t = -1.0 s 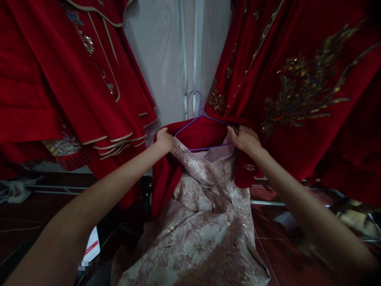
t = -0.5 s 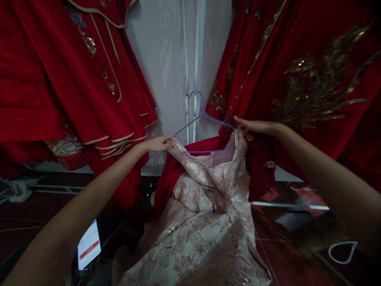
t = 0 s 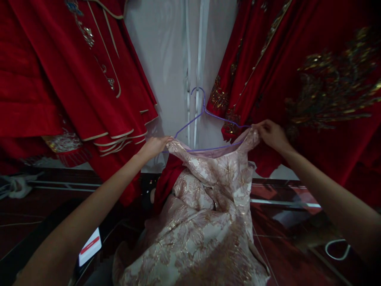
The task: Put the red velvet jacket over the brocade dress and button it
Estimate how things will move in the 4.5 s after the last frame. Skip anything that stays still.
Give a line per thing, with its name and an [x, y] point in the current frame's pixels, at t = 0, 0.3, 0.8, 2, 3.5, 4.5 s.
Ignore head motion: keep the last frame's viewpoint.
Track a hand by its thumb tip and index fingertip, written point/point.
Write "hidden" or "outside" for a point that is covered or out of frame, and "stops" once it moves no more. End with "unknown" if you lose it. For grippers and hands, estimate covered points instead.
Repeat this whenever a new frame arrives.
pale pink brocade dress: [201, 222] [201, 226] [207, 226] [206, 229] [203, 223] [205, 222]
left hand: [169, 142]/[169, 140] [172, 157]/[169, 159] [206, 157]/[204, 159] [215, 158]/[217, 161] [161, 146]/[161, 145] [184, 162]/[181, 158]
right hand: [256, 127]/[255, 128] [259, 152]/[259, 154] [243, 145]/[240, 147] [240, 127]/[237, 127] [243, 123]/[245, 126] [240, 126]/[242, 129]

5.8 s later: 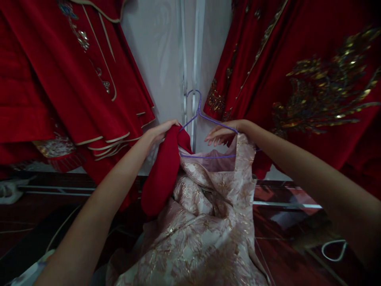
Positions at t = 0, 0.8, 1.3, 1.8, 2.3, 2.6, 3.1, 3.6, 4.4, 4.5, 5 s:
red velvet jacket: [164, 171] [166, 164] [194, 141] [203, 144] [204, 143] [206, 153] [202, 157] stops
left hand: [181, 126]/[182, 132] [181, 120]/[186, 128] [180, 122]/[181, 130] [181, 126]/[181, 127] [177, 146]/[176, 145] [192, 158]/[192, 156] [197, 161]/[196, 158] [194, 161]/[195, 158] [198, 161]/[197, 158] stops
right hand: [209, 138]/[210, 143] [201, 146]/[200, 148] [233, 129]/[231, 126] [264, 136]/[268, 136] [250, 128]/[253, 132] [198, 147]/[199, 148] [199, 159]/[201, 152] [200, 158]/[199, 153] [200, 158]/[198, 151] [200, 158]/[198, 151] [198, 170]/[204, 152]

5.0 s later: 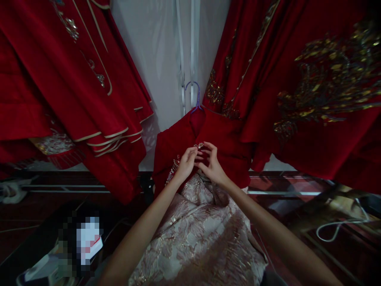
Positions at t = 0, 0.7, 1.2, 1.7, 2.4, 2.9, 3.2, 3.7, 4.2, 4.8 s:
left hand: [197, 151]/[199, 149] [193, 152]/[200, 153] [175, 160]/[174, 159] [180, 163]/[176, 160] [180, 162]/[179, 157] [181, 162]/[181, 160] [170, 167]/[169, 165] [177, 174]/[176, 172] [177, 181]/[175, 176] [193, 183]/[194, 178]
right hand: [198, 162]/[204, 143] [206, 165]/[210, 154] [192, 162]/[193, 161] [194, 167]/[197, 166] [183, 160]/[186, 156] [185, 159]/[187, 156] [197, 164]/[194, 163] [208, 179]/[208, 173] [209, 177]/[212, 178] [197, 181]/[198, 179]

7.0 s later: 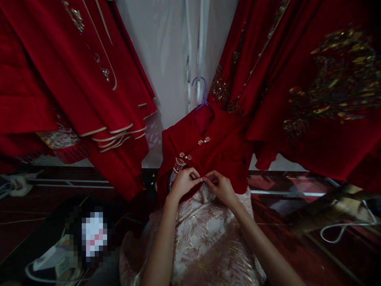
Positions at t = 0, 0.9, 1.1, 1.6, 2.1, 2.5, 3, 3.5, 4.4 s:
red velvet jacket: [204, 151] [205, 153] [204, 153] [204, 153] [207, 153] [210, 153] [209, 153] [210, 151] [207, 128]
left hand: [203, 180]/[201, 179] [186, 162]/[187, 160] [186, 161]/[185, 163] [198, 165]/[198, 163] [205, 143]/[205, 137] [209, 143]/[209, 140] [209, 147]/[208, 142] [208, 142]/[210, 140] unknown
right hand: [206, 179]/[206, 178] [211, 188]/[210, 188] [209, 190]/[209, 189] [213, 191]/[213, 190] [218, 190]/[218, 189] [232, 192]/[231, 191] [232, 181]/[227, 179] [234, 147]/[230, 142] [240, 116]/[248, 118]

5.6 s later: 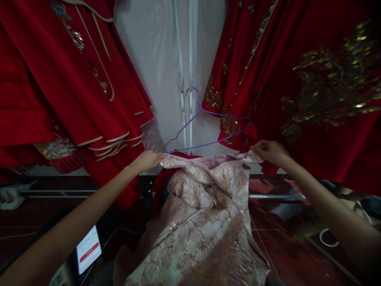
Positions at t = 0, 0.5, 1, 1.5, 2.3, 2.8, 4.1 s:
left hand: [165, 158]/[162, 158] [197, 154]/[196, 157] [194, 159]/[196, 161] [198, 153]/[202, 154] [157, 149]/[158, 153] [157, 151]/[158, 154] [164, 141]/[167, 144]
right hand: [251, 147]/[254, 149] [242, 134]/[242, 134] [260, 128]/[260, 127] [249, 115]/[249, 116] [232, 118]/[232, 119] [232, 118]/[233, 120] [233, 119]/[234, 121]

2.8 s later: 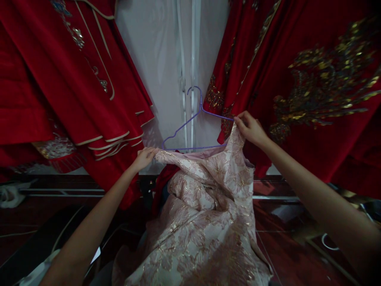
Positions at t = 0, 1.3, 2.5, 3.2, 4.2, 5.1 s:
red velvet jacket: [164, 181] [164, 181] [160, 169] [176, 157] [172, 157] [200, 137]
pale pink brocade dress: [204, 222] [202, 222] [202, 215] [210, 214] [205, 216] [205, 216]
left hand: [157, 151]/[158, 154] [165, 141]/[168, 143] [164, 149]/[165, 148] [191, 113]/[190, 116] [180, 117]/[185, 123] [183, 119]/[185, 124]
right hand: [235, 119]/[235, 120] [235, 120]/[237, 121] [233, 120]/[235, 123] [230, 119]/[238, 128] [205, 144]/[203, 142] [274, 125]/[268, 126]

